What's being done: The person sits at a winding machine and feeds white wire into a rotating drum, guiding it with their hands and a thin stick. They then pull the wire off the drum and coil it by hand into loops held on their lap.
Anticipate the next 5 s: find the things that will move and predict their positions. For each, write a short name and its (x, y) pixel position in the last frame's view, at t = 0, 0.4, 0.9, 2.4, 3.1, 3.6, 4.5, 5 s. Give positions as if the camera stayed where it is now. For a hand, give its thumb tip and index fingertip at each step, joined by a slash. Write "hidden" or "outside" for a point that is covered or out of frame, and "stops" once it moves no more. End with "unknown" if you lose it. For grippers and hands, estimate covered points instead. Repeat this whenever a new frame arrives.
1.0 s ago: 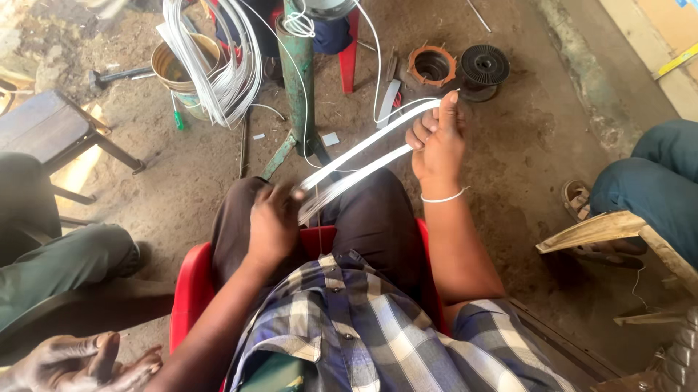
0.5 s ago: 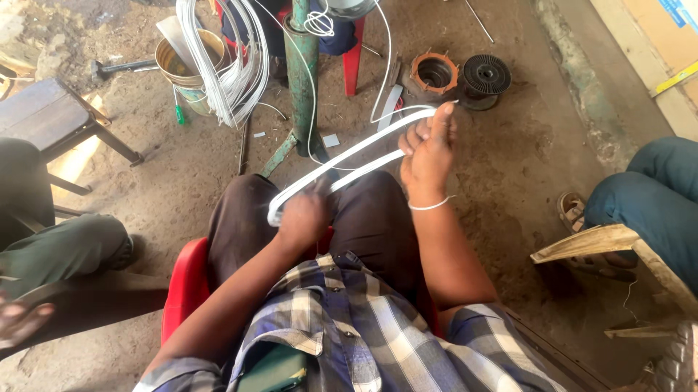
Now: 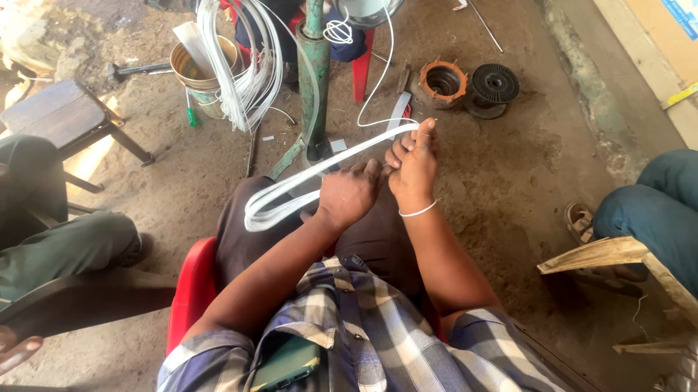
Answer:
looped coil of white wire: (327, 170) (337, 163) (346, 157) (383, 180) (392, 148) (392, 161) (393, 155) (386, 163)
left hand: (379, 174)/(371, 171) (385, 172)/(367, 178) (370, 182)/(350, 190) (385, 168)/(377, 149) (401, 136)/(400, 156) (400, 144)/(418, 131) (399, 136)/(407, 122) (401, 128)/(398, 116)
right hand: (435, 119)/(419, 140) (448, 112)/(431, 130) (458, 109)/(440, 126) (420, 149)/(409, 151) (418, 129)/(404, 114) (413, 140)/(416, 135) (427, 126)/(429, 115) (431, 133)/(421, 124)

